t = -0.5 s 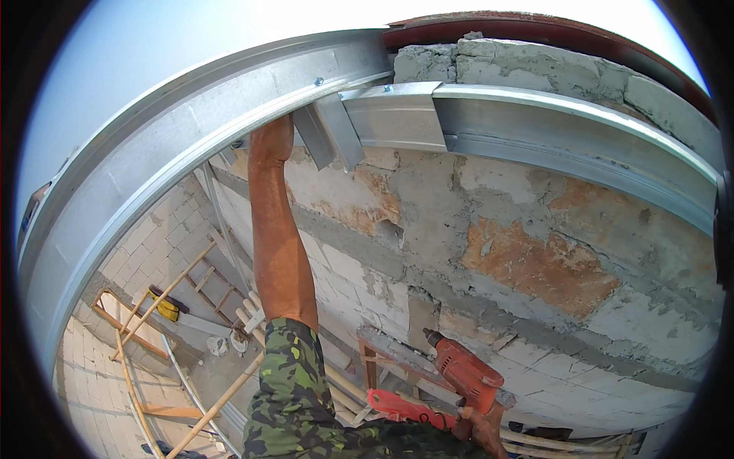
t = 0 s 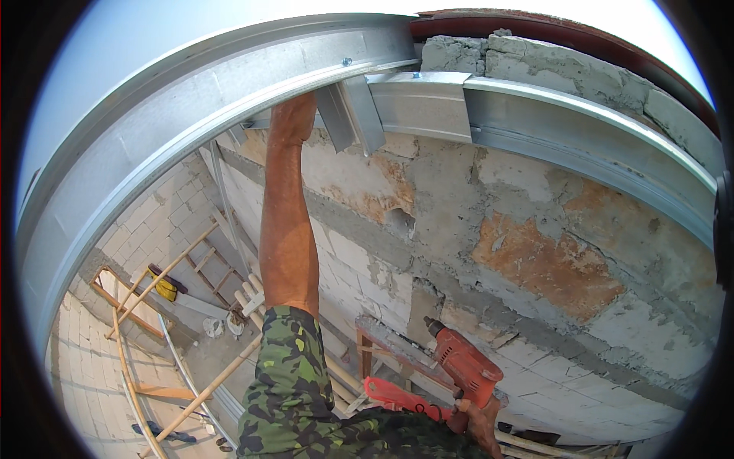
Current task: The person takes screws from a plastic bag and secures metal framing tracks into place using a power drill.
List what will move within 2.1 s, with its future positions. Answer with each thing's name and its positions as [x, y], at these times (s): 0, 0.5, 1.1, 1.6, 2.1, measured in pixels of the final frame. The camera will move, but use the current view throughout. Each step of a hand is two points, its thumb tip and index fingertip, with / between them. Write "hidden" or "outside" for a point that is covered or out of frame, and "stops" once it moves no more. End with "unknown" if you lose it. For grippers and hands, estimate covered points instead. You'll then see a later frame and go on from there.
left hand: [313, 82]/[312, 74] [324, 80]/[326, 73] [326, 82]/[329, 77] [315, 81]/[315, 71] [313, 78]/[309, 68]

